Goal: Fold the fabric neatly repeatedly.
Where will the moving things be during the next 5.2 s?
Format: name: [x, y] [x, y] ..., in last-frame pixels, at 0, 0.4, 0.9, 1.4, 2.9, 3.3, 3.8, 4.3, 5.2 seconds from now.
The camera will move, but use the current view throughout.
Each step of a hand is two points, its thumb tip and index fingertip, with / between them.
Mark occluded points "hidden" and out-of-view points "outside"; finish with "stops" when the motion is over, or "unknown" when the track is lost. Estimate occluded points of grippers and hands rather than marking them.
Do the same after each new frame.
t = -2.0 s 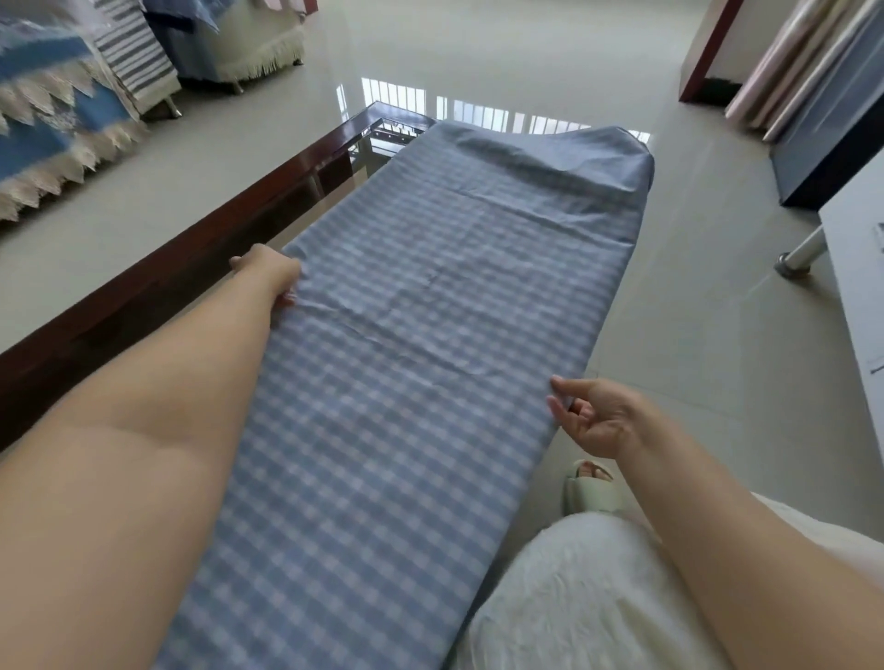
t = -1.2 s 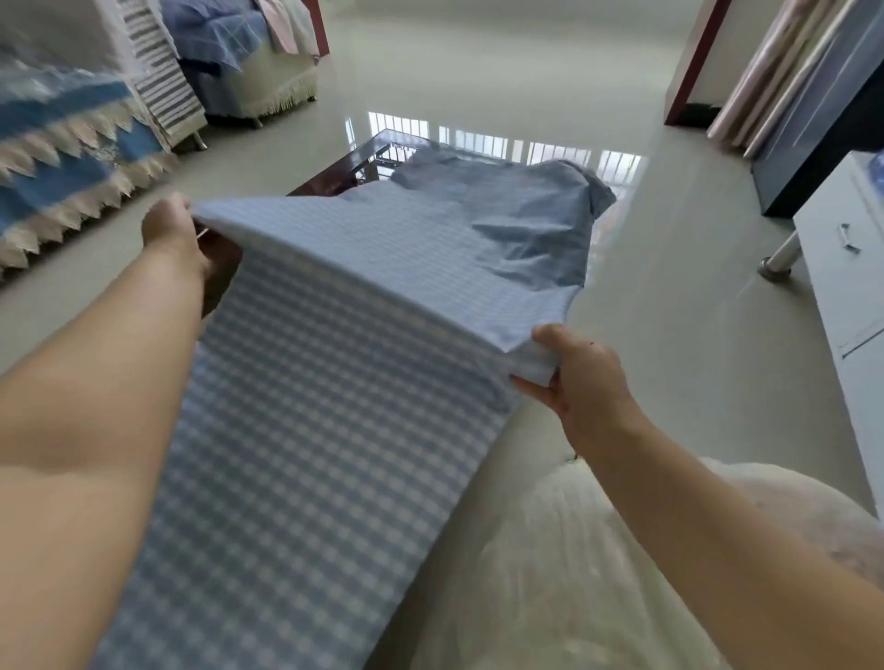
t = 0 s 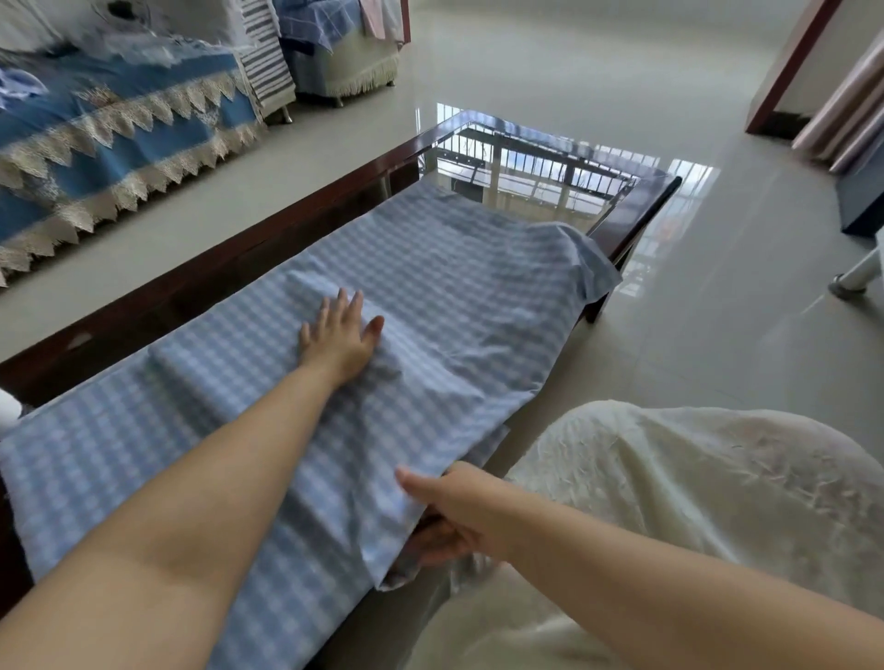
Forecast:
blue checkered fabric: [331, 387] [345, 355] [382, 329] [376, 332] [377, 323] [381, 322] [380, 325] [377, 330] [385, 324]
left hand: [379, 317]/[357, 292] [426, 305]/[414, 283] [497, 305]/[480, 294] [495, 310]/[478, 293] [484, 290]/[468, 275] [493, 299]/[478, 277] [493, 297]/[479, 278] [505, 298]/[478, 279] [525, 302]/[481, 275]
right hand: [393, 471]/[394, 499] [570, 267]/[617, 273] [582, 232]/[588, 228] [568, 229]/[560, 241] [531, 217]/[534, 212] [540, 180]/[543, 180] [606, 245]/[599, 242] [599, 217]/[607, 223] [603, 226]/[610, 243]

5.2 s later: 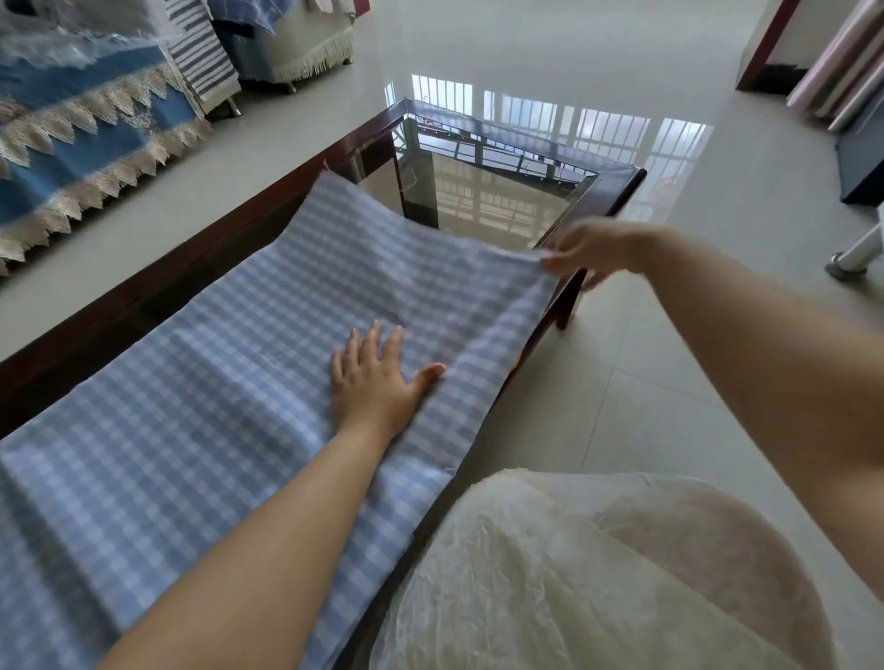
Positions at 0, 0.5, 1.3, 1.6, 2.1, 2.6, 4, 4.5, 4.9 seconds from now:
blue checkered fabric: [262, 407] [268, 399] [214, 457] [110, 521] [151, 576] [103, 626] [25, 668] [47, 669] [118, 631]
left hand: [438, 363]/[395, 322] [479, 407]/[491, 358] [404, 413]/[380, 371] [264, 384]/[305, 380] [123, 507]/[122, 501] [110, 545]/[108, 545] [43, 652]/[22, 607] [36, 657]/[21, 612] [44, 659]/[27, 610]
right hand: [531, 260]/[545, 276] [520, 303]/[546, 302] [486, 349]/[485, 346] [361, 361]/[344, 371] [394, 562]/[334, 514] [354, 585]/[306, 534] outside/[167, 668] [290, 593]/[236, 568] [479, 417]/[498, 397]

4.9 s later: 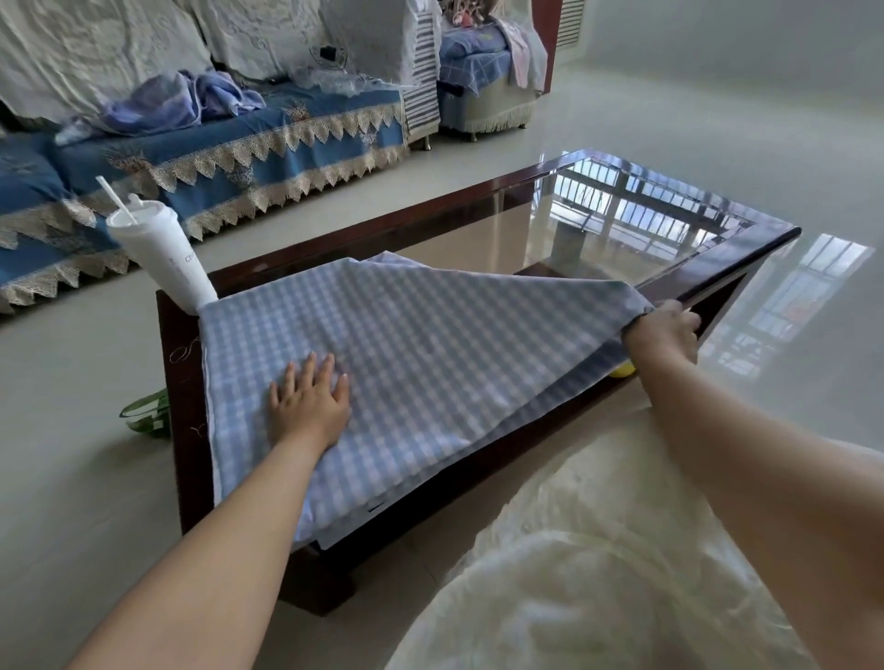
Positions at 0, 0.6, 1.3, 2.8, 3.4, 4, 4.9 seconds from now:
blue checkered fabric: [387, 373] [396, 377] [417, 374] [435, 345] [448, 341] [464, 330] [440, 338]
left hand: [341, 376]/[328, 356] [410, 275]/[400, 265] [419, 278]/[380, 264] [443, 186]/[438, 191] [463, 213]/[451, 226] [477, 181]/[450, 186] [500, 268]/[488, 254]
right hand: [647, 314]/[659, 313] [528, 367]/[533, 371] [552, 361]/[554, 373] [601, 336]/[581, 352] [617, 318]/[602, 326] [632, 295]/[611, 310] [635, 312]/[634, 313]

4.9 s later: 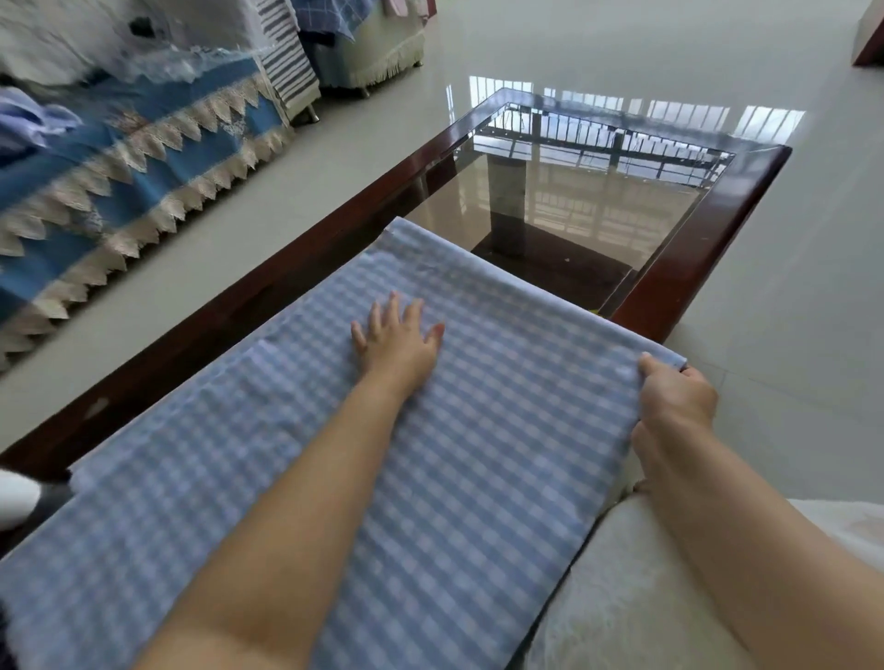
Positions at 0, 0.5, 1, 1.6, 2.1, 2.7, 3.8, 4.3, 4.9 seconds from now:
blue checkered fabric: [380, 456] [334, 499] [349, 481] [363, 501] [398, 447] [406, 445] [390, 456] [265, 589] [253, 557]
left hand: [437, 321]/[416, 298] [558, 570]/[530, 474] [483, 545]/[515, 450] [444, 663]/[428, 555] [441, 606]/[438, 495] [517, 588]/[466, 510] [475, 540]/[467, 479] [420, 567]/[408, 512] [141, 591]/[160, 594]
right hand: [639, 354]/[637, 356] [582, 388]/[583, 383] [602, 370]/[605, 369] [580, 427]/[576, 419] [597, 399]/[605, 393] [615, 397]/[629, 401] [610, 419]/[578, 413] [377, 550]/[345, 496] outside

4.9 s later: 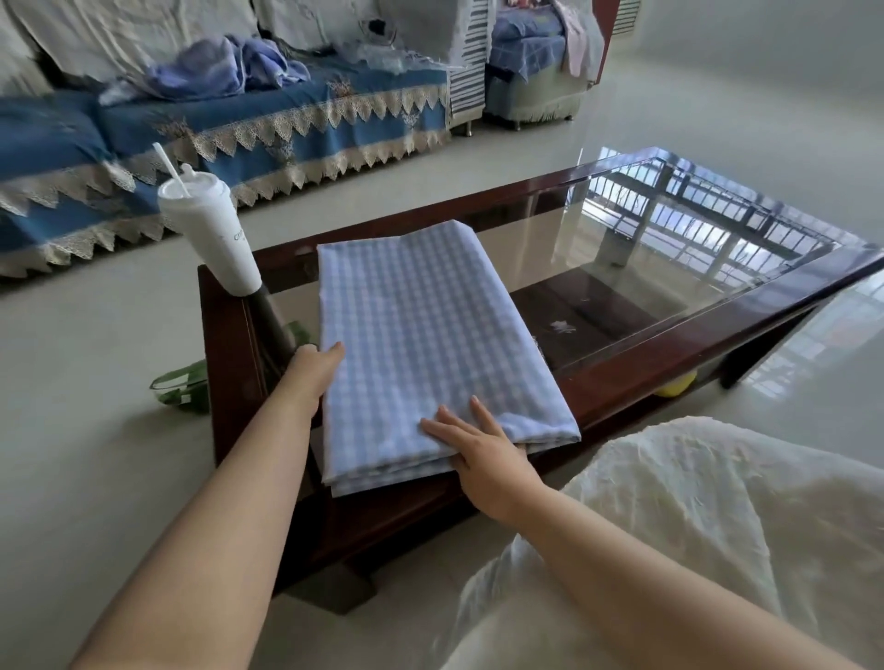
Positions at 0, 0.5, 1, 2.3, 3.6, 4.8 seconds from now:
blue checkered fabric: [421, 345] [422, 347] [419, 341] [426, 346] [426, 322] [432, 321]
left hand: [344, 342]/[339, 358] [333, 358]/[319, 332] [479, 468]/[475, 403] [345, 411]/[364, 393] [333, 364]/[320, 378] [399, 346]/[392, 319]
right hand: [465, 452]/[419, 413] [469, 418]/[466, 403] [525, 393]/[511, 370] [536, 399]/[515, 369] [515, 310]/[538, 325] [549, 337]/[515, 313]

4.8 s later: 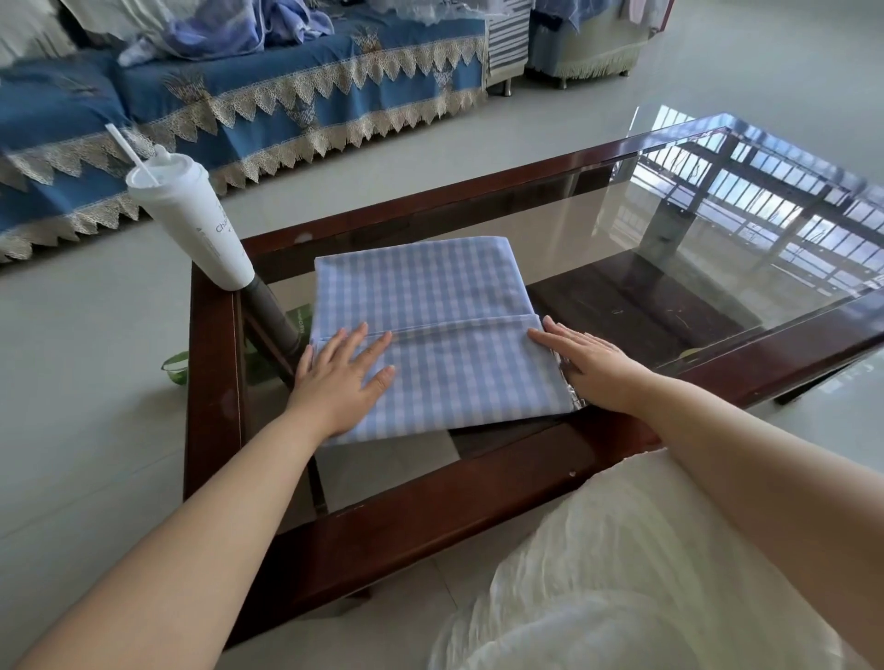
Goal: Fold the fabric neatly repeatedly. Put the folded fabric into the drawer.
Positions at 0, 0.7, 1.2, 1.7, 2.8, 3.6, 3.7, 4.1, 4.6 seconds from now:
blue checkered fabric: [431, 334] [431, 333] [443, 347] [435, 332] [459, 350] outside outside hidden outside
left hand: [390, 364]/[386, 328] [378, 359]/[387, 329] [331, 351]/[365, 379] [335, 341]/[321, 349] [435, 356]/[416, 306] outside outside outside outside
right hand: [568, 361]/[531, 327] [543, 376]/[513, 334] [564, 364]/[563, 370] [543, 303]/[562, 321] [521, 298]/[524, 322] outside outside unknown

